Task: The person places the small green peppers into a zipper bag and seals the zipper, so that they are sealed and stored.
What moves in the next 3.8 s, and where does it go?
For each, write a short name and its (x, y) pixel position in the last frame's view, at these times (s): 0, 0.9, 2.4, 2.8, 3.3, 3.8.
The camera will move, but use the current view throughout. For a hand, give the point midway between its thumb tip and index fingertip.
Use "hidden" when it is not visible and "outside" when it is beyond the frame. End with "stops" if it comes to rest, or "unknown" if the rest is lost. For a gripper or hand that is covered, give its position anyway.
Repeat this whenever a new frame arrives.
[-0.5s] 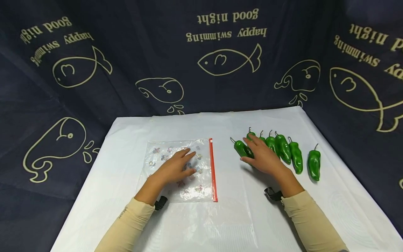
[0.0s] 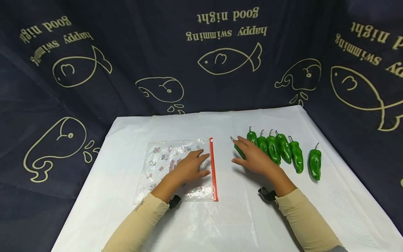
left hand: (210, 164) (215, 166) (212, 166) (211, 167) (209, 170) (209, 173)
right hand: (234, 151) (228, 157) (214, 163) (214, 164) unknown

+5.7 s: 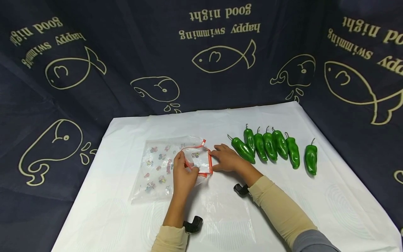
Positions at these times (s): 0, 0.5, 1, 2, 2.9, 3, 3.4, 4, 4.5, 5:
small green pepper: (242, 150) (242, 150) (242, 150) (241, 149) (241, 150) (241, 150) (239, 150) (228, 151) (215, 149) (211, 156)
left hand: (188, 160) (186, 160) (193, 162) stops
right hand: (211, 162) (211, 162) (212, 161) (234, 143) (237, 147) (237, 147) (235, 145) (226, 143) (214, 141) (210, 148)

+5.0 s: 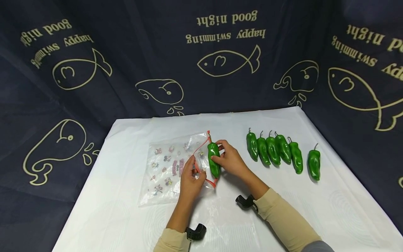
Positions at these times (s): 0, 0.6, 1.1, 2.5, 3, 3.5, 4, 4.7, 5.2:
small green pepper: (214, 159) (213, 164) (214, 165) (205, 164) stops
right hand: (214, 151) (213, 156) (214, 159) (211, 160) (207, 163) (219, 150) (239, 135) (251, 136) (248, 137)

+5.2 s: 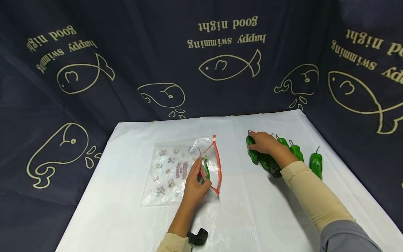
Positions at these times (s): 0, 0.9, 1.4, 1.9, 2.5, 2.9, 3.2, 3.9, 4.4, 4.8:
small green pepper: (252, 149) (247, 148) (241, 147) (234, 147) (223, 157) (217, 163) (215, 168) (214, 171) stops
right hand: (249, 141) (244, 139) (238, 138) (233, 139) (223, 149) (218, 155) (216, 159) (214, 162) stops

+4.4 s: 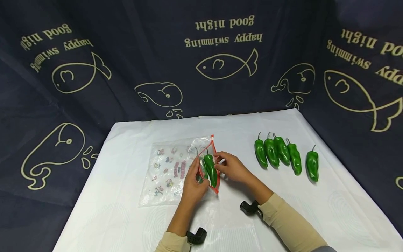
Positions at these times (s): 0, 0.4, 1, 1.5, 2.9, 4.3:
right hand: (214, 161) (213, 163) (214, 162) (210, 165) (239, 144) (258, 145)

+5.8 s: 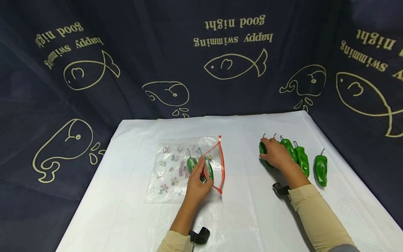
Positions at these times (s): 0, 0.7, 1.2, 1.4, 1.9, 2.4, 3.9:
small green pepper: (264, 153) (264, 151) (259, 151) (257, 152) (252, 153) (244, 153) (221, 162)
right hand: (262, 148) (262, 145) (260, 144) (257, 144) (253, 146) (246, 145) (225, 155)

